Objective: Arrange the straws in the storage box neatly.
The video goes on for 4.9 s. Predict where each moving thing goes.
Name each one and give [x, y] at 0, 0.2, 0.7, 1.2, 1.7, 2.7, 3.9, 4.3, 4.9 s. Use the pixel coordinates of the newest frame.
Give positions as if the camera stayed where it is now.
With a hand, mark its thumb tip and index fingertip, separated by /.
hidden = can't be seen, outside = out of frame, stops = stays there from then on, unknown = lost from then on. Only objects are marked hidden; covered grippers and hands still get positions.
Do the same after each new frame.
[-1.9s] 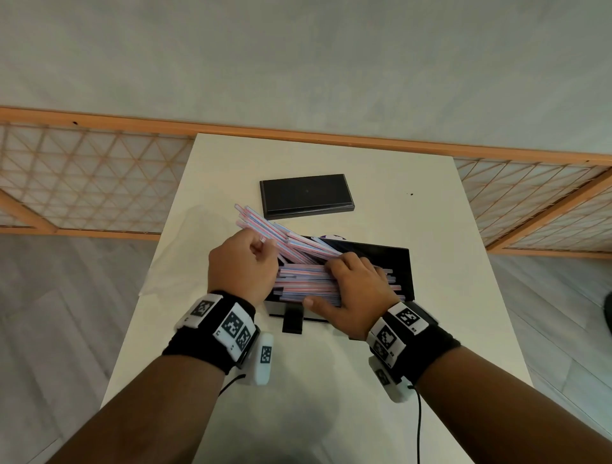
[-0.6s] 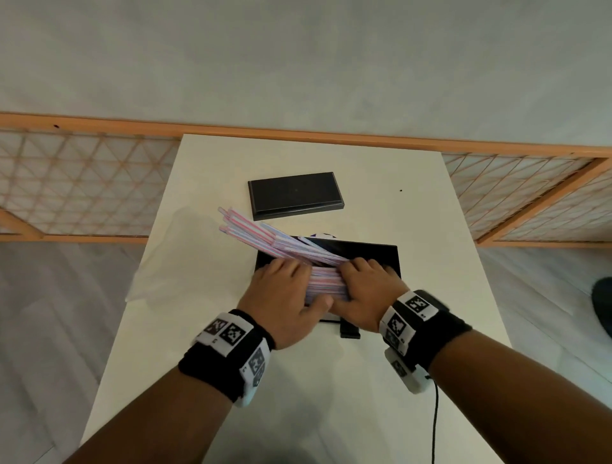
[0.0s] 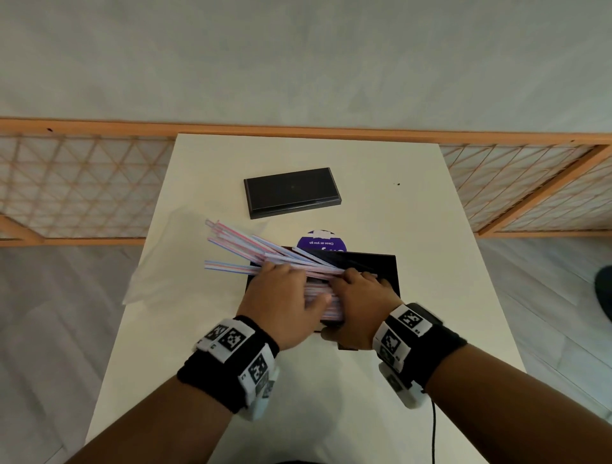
bunch of striped straws: [301, 274] [300, 271] [293, 266] [290, 264] [280, 253] [292, 278] [280, 265] [293, 281] [289, 274]
left hand: [330, 291]/[306, 290] [320, 279]/[318, 284] [333, 256]/[326, 256] [322, 251]/[316, 252] [319, 243]/[326, 254] [238, 226]/[199, 234] [284, 216]/[285, 258] [203, 196]/[185, 204] [274, 226]/[256, 220]
right hand: [321, 334]/[329, 289] [323, 334]/[331, 284] [325, 330]/[328, 280] [324, 318]/[328, 288] [319, 270]/[320, 256] [278, 320]/[309, 277] [295, 276]/[307, 283] [283, 311]/[313, 275] [289, 331]/[312, 283]

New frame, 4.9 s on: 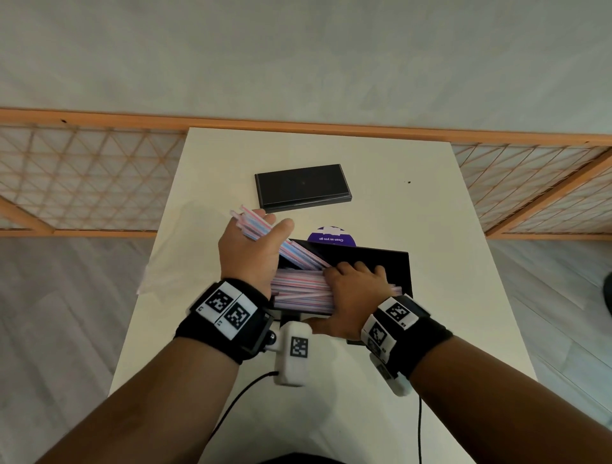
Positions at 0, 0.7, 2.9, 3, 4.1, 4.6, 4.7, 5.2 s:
bunch of striped straws: [301, 269] [303, 272] [323, 291] [321, 292] [316, 292] [318, 294] stops
left hand: [289, 220]/[270, 214] [248, 186]/[244, 176] [311, 253]/[315, 256] [299, 246]/[305, 250] [291, 229]/[304, 253] unknown
right hand: [301, 325]/[323, 278] [301, 313]/[325, 259] [325, 321]/[335, 277] [316, 328]/[334, 278] [309, 349]/[323, 285] unknown

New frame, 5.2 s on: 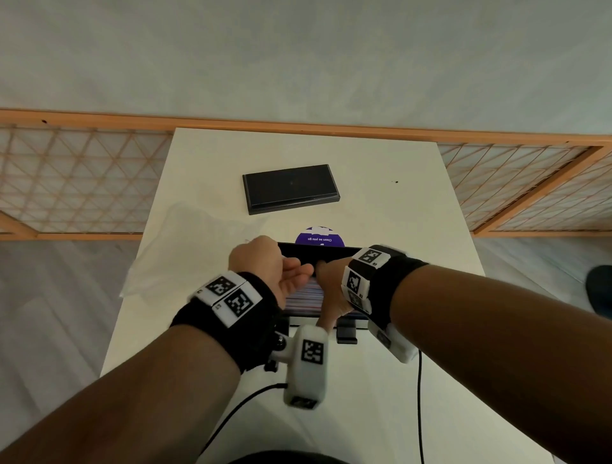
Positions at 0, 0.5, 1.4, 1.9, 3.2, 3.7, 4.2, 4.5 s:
bunch of striped straws: [308, 297] [295, 291] [302, 294] [308, 294] [303, 295] [314, 300] stops
left hand: [272, 249]/[288, 254] [246, 248]/[249, 251] [273, 246]/[277, 259] [279, 246]/[287, 252] [310, 332]/[302, 258] [317, 340]/[315, 279] [307, 332]/[303, 266] [314, 327]/[317, 267]
right hand: [318, 335]/[322, 279] [302, 332]/[315, 278] [310, 337]/[308, 280] [329, 309]/[322, 284] [312, 343]/[303, 278] [318, 348]/[313, 291] [317, 345]/[322, 283] [304, 340]/[314, 279]

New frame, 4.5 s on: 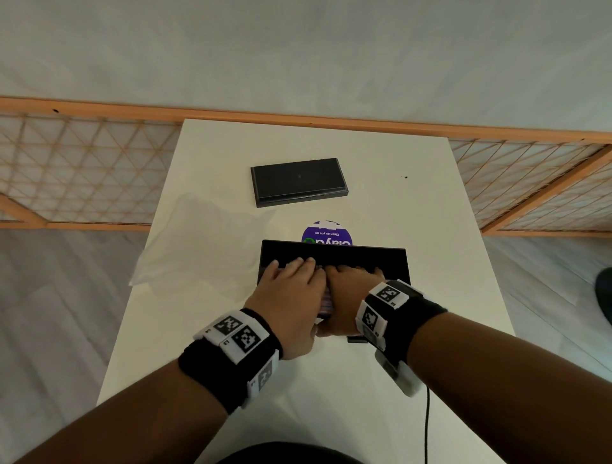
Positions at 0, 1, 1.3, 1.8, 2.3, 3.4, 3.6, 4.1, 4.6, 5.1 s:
bunch of striped straws: [325, 296] [326, 291] [327, 291] [329, 291] [327, 290] [326, 289] [326, 280] stops
left hand: [321, 320]/[325, 260] [322, 334]/[319, 287] [319, 332]/[317, 290] [317, 329]/[313, 292] [318, 328]/[313, 291] [317, 327]/[309, 294] [321, 328]/[324, 291] [315, 327]/[313, 297] [326, 333]/[325, 295] [310, 329]/[315, 292]
right hand: [311, 332]/[321, 273] [324, 334]/[324, 294] [327, 335]/[325, 299] [334, 331]/[338, 303] [334, 331]/[335, 292] [334, 331]/[337, 303] [338, 330]/[330, 303] [338, 329]/[338, 310] [335, 332]/[328, 307] [335, 330]/[329, 304]

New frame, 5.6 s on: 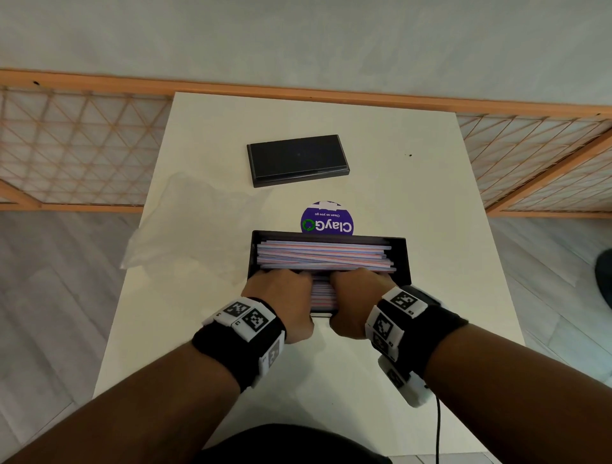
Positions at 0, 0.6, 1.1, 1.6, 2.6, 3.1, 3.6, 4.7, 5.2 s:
left hand: [309, 311]/[307, 282] [309, 311]/[307, 284] [317, 311]/[317, 294] [307, 313]/[306, 290] [309, 317]/[314, 290] [306, 315]/[311, 284] [292, 333]/[301, 307] [313, 311]/[298, 222] [311, 312]/[299, 223]
right hand: [335, 313]/[331, 295] [335, 313]/[332, 294] [333, 315]/[324, 299] [329, 316]/[327, 290] [332, 319]/[325, 299] [340, 317]/[332, 293] [337, 314]/[340, 295] [293, 338]/[308, 277] [313, 334]/[325, 309]

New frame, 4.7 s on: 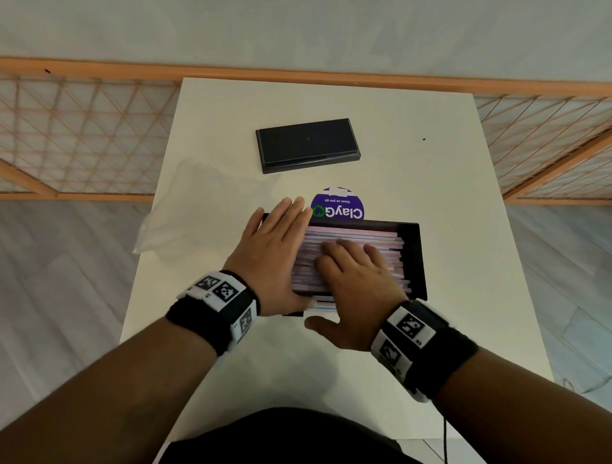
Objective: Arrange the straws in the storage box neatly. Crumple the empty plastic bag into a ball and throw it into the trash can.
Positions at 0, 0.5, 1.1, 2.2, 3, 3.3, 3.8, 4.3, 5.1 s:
black storage box: [343, 262] [343, 262] [346, 259] [343, 256] [343, 256] [341, 256] [341, 192] [338, 227] [336, 239]
bunch of striped straws: [335, 259] [337, 257] [343, 259] [328, 254] [334, 253] [335, 255] [335, 255] [335, 255] [326, 240]
left hand: [322, 296]/[308, 207] [321, 297]/[308, 208] [328, 257]/[310, 206] [270, 193]/[296, 194] [274, 215]/[274, 197] [260, 201]/[293, 228] [237, 165]/[283, 178] [255, 177]/[280, 201] [295, 185]/[303, 215]
right hand: [303, 322]/[318, 263] [323, 318]/[335, 294] [339, 329]/[333, 296] [316, 279]/[335, 252] [333, 284]/[338, 255] [408, 258]/[406, 270] [431, 165]/[429, 192] [411, 228]/[403, 238] [343, 210]/[341, 219]

